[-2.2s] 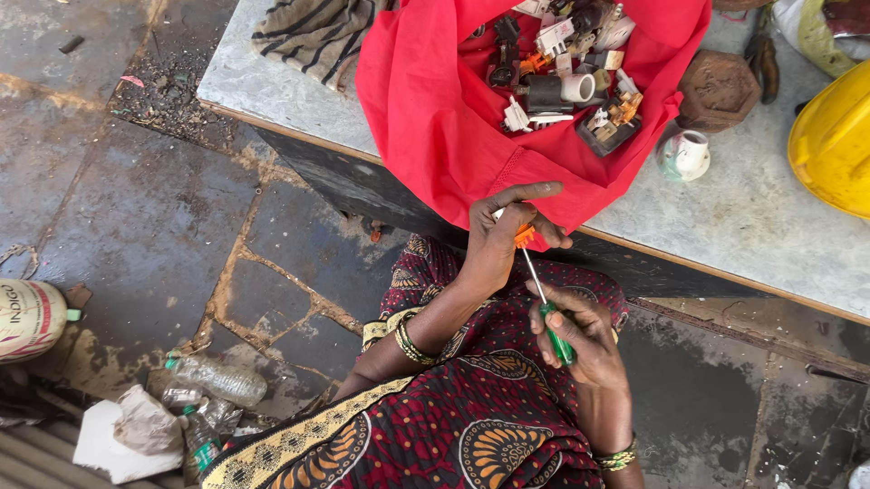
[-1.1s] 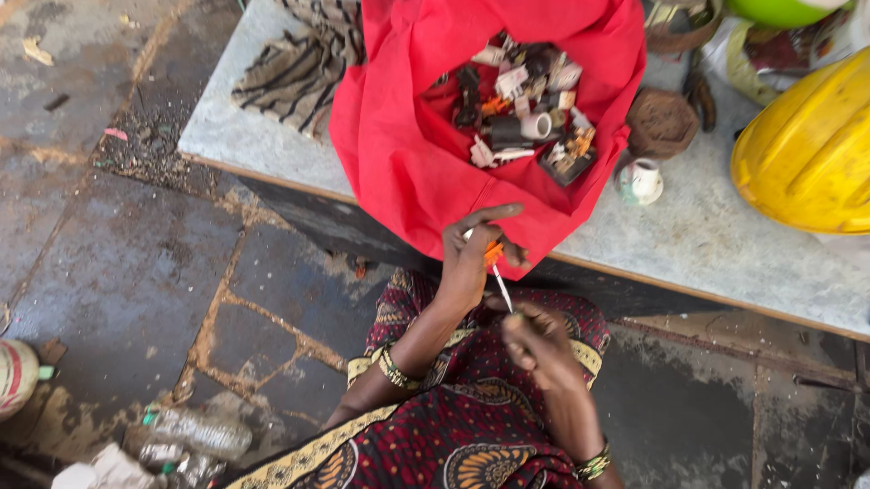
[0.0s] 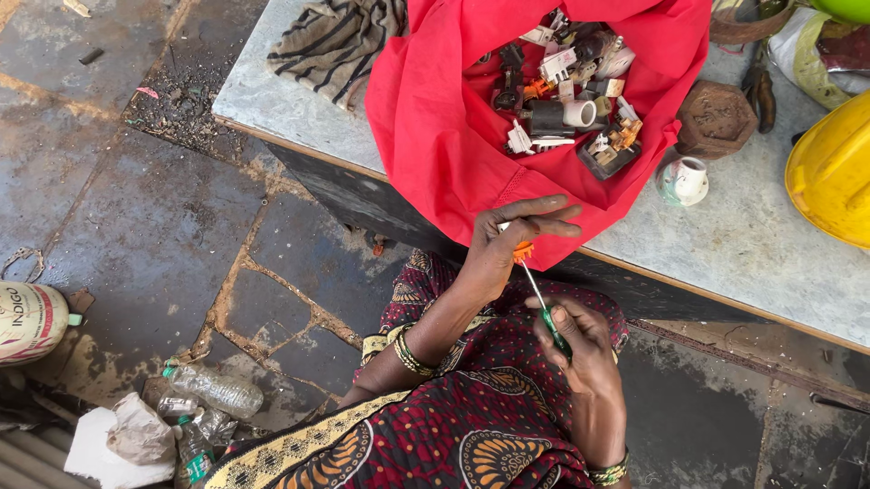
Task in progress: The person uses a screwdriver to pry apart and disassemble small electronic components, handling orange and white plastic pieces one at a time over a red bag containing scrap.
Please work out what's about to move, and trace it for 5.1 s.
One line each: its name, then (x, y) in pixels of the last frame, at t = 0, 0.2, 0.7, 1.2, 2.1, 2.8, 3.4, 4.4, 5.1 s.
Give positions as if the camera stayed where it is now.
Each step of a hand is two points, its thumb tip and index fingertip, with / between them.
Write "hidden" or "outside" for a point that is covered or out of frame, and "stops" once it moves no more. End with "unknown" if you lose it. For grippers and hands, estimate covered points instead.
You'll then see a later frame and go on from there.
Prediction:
left hand: (530, 229)/(563, 202) (526, 219)/(550, 196) (521, 214)/(547, 194) (518, 214)/(548, 199) (521, 216)/(556, 202) (524, 216)/(554, 203) (524, 220)/(555, 206) (520, 220)/(545, 201) (519, 219)/(541, 203)
right hand: (557, 309)/(533, 303) (548, 312)/(551, 296) (530, 322)/(523, 304) (527, 314)/(540, 291) (560, 322)/(547, 298) (555, 320)/(546, 299) (547, 316)/(550, 289) (568, 306)/(546, 293) (540, 313)/(538, 292)

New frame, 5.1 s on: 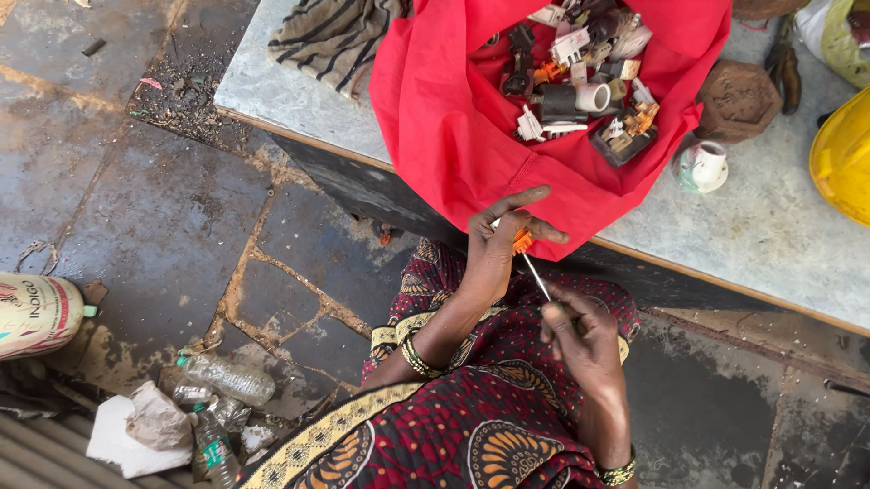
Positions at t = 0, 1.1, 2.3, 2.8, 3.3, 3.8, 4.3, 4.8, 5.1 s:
green-handled screwdriver: (551, 303) (562, 295) (564, 292) (560, 294) (552, 294) (542, 293) (547, 301) (542, 302) (540, 306)
right hand: (546, 306)/(544, 285) (554, 301)/(566, 289) (554, 298)/(571, 289) (554, 300)/(562, 285) (539, 297)/(550, 289) (548, 297)/(541, 290) (548, 310)/(540, 296) (546, 310)/(534, 299) (553, 308)/(531, 300)

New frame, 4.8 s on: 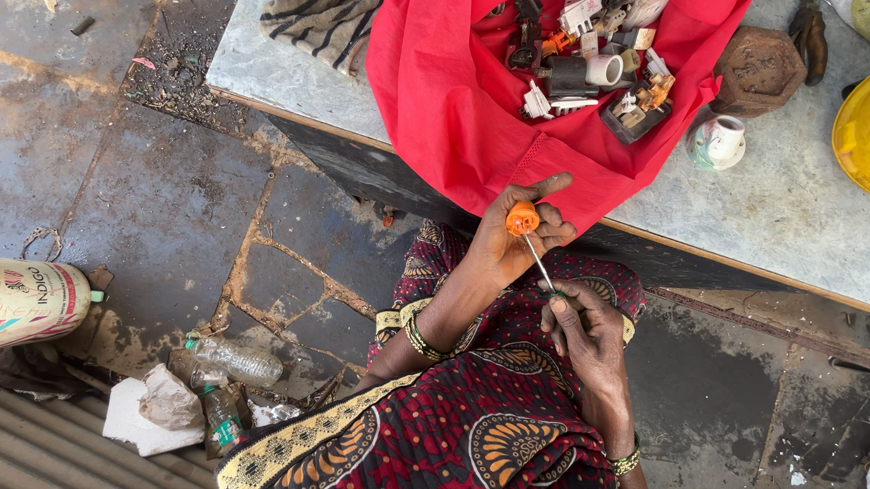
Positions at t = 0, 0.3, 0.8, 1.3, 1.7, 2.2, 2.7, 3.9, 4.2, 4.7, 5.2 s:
green-handled screwdriver: (553, 291) (551, 295) (553, 297) (559, 309) (567, 305) (554, 300) (560, 291) (555, 296) (554, 300) (571, 294) (571, 295)
orange and white plastic component: (522, 219) (521, 219) (521, 221) (526, 245) (526, 243) (527, 242) (521, 232) (521, 231) (525, 233) stops
left hand: (530, 194)/(566, 181) (527, 195)/(564, 182) (527, 197)/(565, 185) (534, 214)/(570, 198) (533, 210)/(569, 197) (533, 208)/(565, 194) (525, 199)/(555, 183) (525, 203)/(554, 184) (530, 205)/(559, 187) (531, 203)/(557, 185) (538, 202)/(567, 188)
right hand: (557, 299)/(544, 288) (565, 298)/(541, 289) (569, 298)/(542, 291) (576, 305)/(546, 304) (558, 308)/(565, 290) (560, 304)/(539, 290) (544, 300)/(562, 268) (543, 302)/(554, 285) (566, 298)/(542, 291) (563, 300)/(574, 280) (567, 304)/(575, 288)

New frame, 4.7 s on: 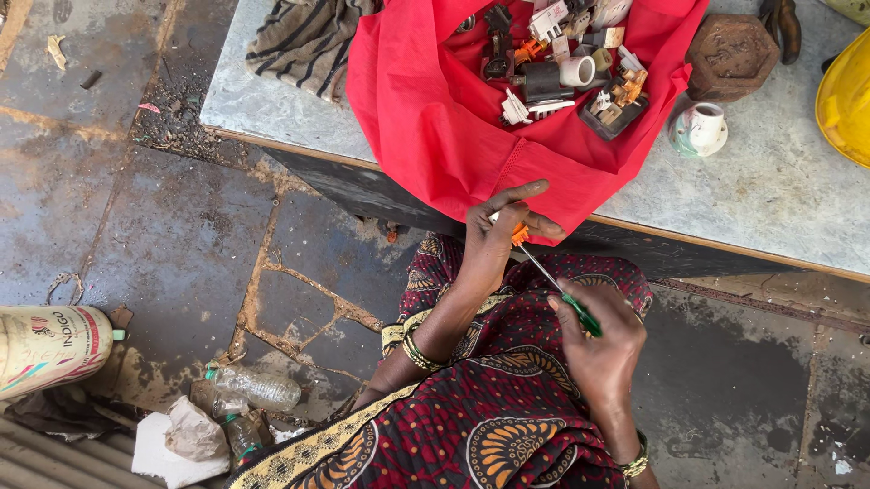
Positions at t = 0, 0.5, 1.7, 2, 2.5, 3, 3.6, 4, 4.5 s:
right hand: (555, 299)/(565, 279) (563, 303)/(569, 286) (568, 298)/(550, 286) (560, 303)/(567, 287) (568, 300)/(569, 285) (563, 304)/(548, 295) stops

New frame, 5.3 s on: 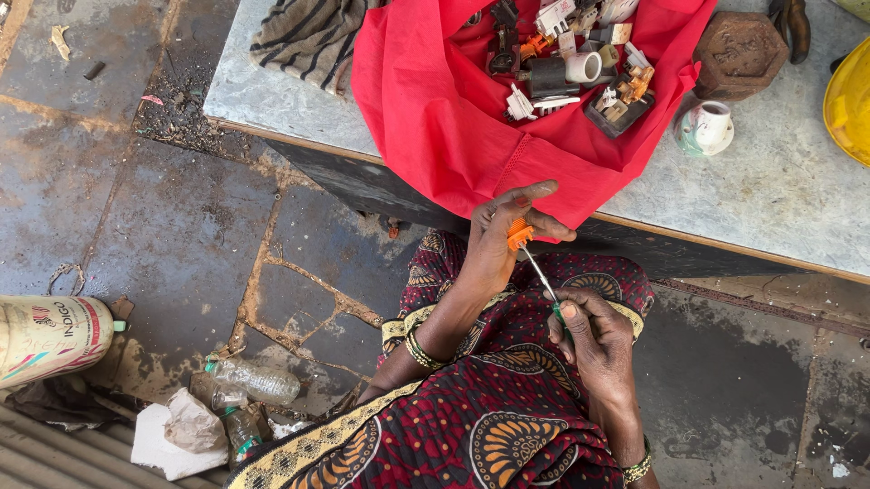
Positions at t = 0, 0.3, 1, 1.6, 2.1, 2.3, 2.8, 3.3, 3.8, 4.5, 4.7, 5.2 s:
orange and white plastic component: (519, 234) (518, 234) (520, 236) (517, 238) (521, 238) (522, 239) (519, 236) (513, 235) (518, 237) (516, 237) (515, 242) (519, 253)
left hand: (522, 200)/(553, 187) (521, 200)/(550, 187) (523, 203)/(544, 185) (521, 203)/(549, 189) (521, 204)/(548, 190) (522, 209)/(549, 194) (521, 211)/(545, 197) (519, 209)/(541, 194) (524, 208)/(547, 194) (521, 209)/(541, 190) (526, 218)/(552, 200) (528, 221)/(561, 209)
right hand: (567, 302)/(551, 297) (565, 304)/(551, 296) (568, 307)/(555, 298) (566, 308)/(553, 298) (568, 307)/(552, 301) (561, 312)/(560, 294) (558, 308)/(563, 296) (567, 295)/(538, 296) (558, 306)/(559, 291) (549, 307)/(560, 284) (541, 321)/(533, 301) (558, 329)/(543, 310)

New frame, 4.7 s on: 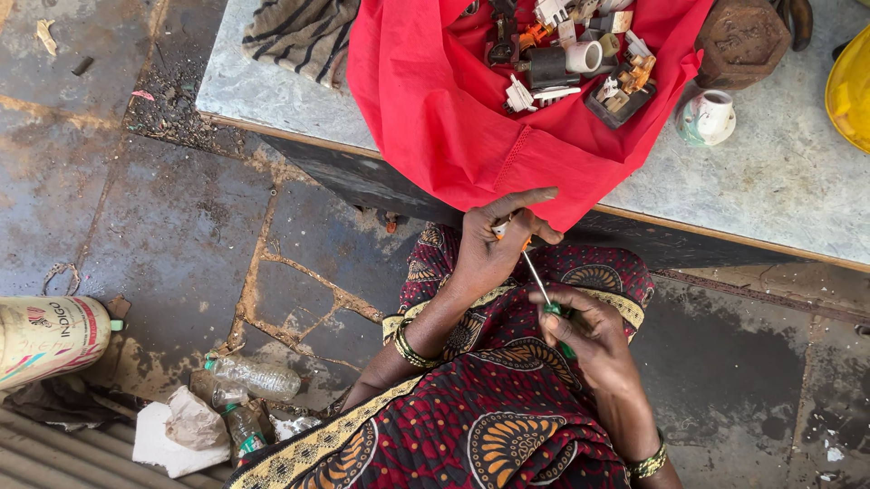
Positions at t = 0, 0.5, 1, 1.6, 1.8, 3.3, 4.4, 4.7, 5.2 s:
green-handled screwdriver: (549, 304) (556, 312) (567, 321) (575, 308) (566, 313) (560, 304) (568, 290) (623, 282) (588, 284)
orange and white plastic component: (514, 236) (518, 247) (520, 253) (513, 251) (515, 254) (503, 241) (506, 238) (511, 233) (526, 238)
right hand: (542, 315)/(534, 295) (559, 323)/(544, 304) (579, 332)/(573, 308) (569, 321)/(581, 301) (575, 322)/(547, 303) (580, 306)/(552, 289) (564, 295)/(561, 293) (589, 283)/(603, 271) (573, 290)/(573, 265)

